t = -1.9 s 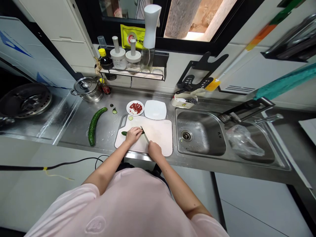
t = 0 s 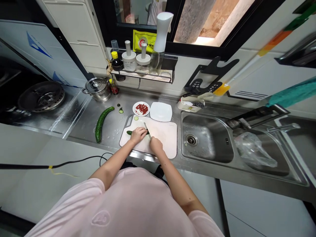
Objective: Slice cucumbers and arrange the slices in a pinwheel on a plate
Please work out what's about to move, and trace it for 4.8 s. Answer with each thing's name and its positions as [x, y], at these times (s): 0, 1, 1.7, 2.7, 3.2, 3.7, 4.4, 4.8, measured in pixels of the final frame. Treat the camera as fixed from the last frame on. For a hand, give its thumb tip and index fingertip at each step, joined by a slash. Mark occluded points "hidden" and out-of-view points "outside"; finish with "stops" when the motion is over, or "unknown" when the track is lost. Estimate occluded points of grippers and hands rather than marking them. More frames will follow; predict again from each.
kitchen knife: [148, 131] [153, 138] [157, 141] [158, 137] [159, 137] [159, 136] [158, 134] [157, 132]
thin cucumber slice: hidden hidden [153, 133] [135, 119] stops
left hand: [146, 133]/[148, 132] [147, 133]/[148, 132] [151, 132]/[152, 128] [135, 120]/[134, 119] [135, 119]/[136, 117] [138, 119]/[138, 118] [138, 123]/[138, 121] [143, 131]/[143, 130]
right hand: [154, 142]/[152, 141] [157, 147]/[158, 149] [159, 149]/[162, 142] [163, 149]/[165, 143] [164, 148]/[165, 143] [164, 148]/[164, 144] [163, 146]/[163, 142] [160, 142]/[160, 142]

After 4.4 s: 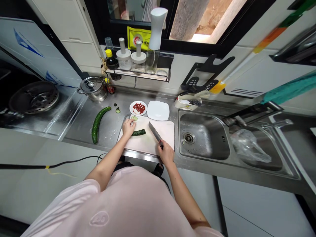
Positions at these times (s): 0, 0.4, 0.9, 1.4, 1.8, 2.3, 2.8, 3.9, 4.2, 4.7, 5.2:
kitchen knife: [156, 134] [154, 132] [149, 132] [147, 131] [147, 132] [148, 135] [148, 135] [146, 131] [145, 129] [146, 133] [146, 132]
left hand: [135, 123]/[135, 121] [140, 131]/[140, 130] [143, 132]/[144, 131] stops
right hand: [160, 145]/[160, 142] [158, 142]/[158, 142] [153, 141]/[153, 142] [152, 141]/[152, 142] [152, 141]/[152, 142] [154, 145]/[153, 146] [154, 145]/[153, 145] [151, 141]/[150, 141] stops

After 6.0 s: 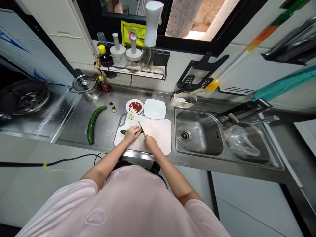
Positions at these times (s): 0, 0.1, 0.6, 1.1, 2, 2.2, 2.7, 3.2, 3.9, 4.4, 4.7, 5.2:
kitchen knife: [142, 130] [142, 130] [143, 133] [143, 132] [143, 132] [142, 129] [142, 129] [143, 132] [144, 134] [146, 138] [146, 141] [148, 142]
right hand: [147, 139]/[146, 139] [147, 139]/[146, 139] [148, 143]/[147, 143] [148, 141]/[147, 141] [148, 142]/[147, 142] [147, 139]/[146, 139] [147, 139]/[145, 138] [148, 141]/[147, 141] [149, 144]/[148, 144] [151, 149]/[150, 149] [151, 152]/[151, 151] [153, 152]/[153, 152]

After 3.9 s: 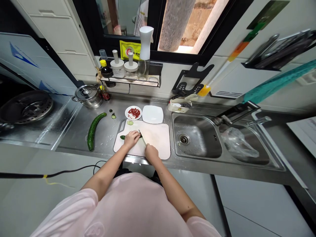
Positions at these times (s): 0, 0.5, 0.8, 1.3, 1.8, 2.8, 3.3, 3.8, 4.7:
kitchen knife: [143, 138] [145, 143] [145, 145] [147, 146] [149, 142] [150, 140] stops
thin cucumber slice: hidden hidden hidden hidden [150, 138] [143, 128] [132, 123] [132, 123] [129, 122]
left hand: [140, 136]/[141, 135] [140, 136]/[141, 135] [140, 136]/[141, 135] [140, 136]/[141, 135] [138, 132]/[139, 128] [141, 129]/[141, 128] [131, 124]/[131, 123] [131, 123]/[131, 123] [130, 126]/[129, 125]
right hand: [148, 148]/[147, 148] [150, 153]/[149, 153] [151, 156]/[150, 155] [152, 156]/[152, 156] [155, 153]/[156, 147] [157, 151]/[158, 144] stops

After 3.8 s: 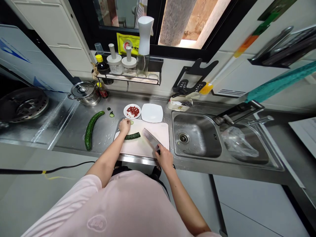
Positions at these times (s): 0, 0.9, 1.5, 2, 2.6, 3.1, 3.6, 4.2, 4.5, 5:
kitchen knife: [151, 140] [151, 140] [144, 135] [141, 134] [142, 137] [143, 139] [140, 134] [140, 134] [139, 133] [142, 137]
left hand: [130, 122]/[130, 122] [128, 125]/[127, 124] [137, 135]/[139, 134] stops
right hand: [157, 152]/[158, 146] [157, 152]/[157, 146] [149, 144]/[149, 145] [146, 143]/[147, 143] [147, 147]/[147, 147] [148, 148]/[147, 148] [146, 144]/[145, 144] [145, 144]/[145, 144] [144, 142]/[143, 142] [147, 147]/[146, 147]

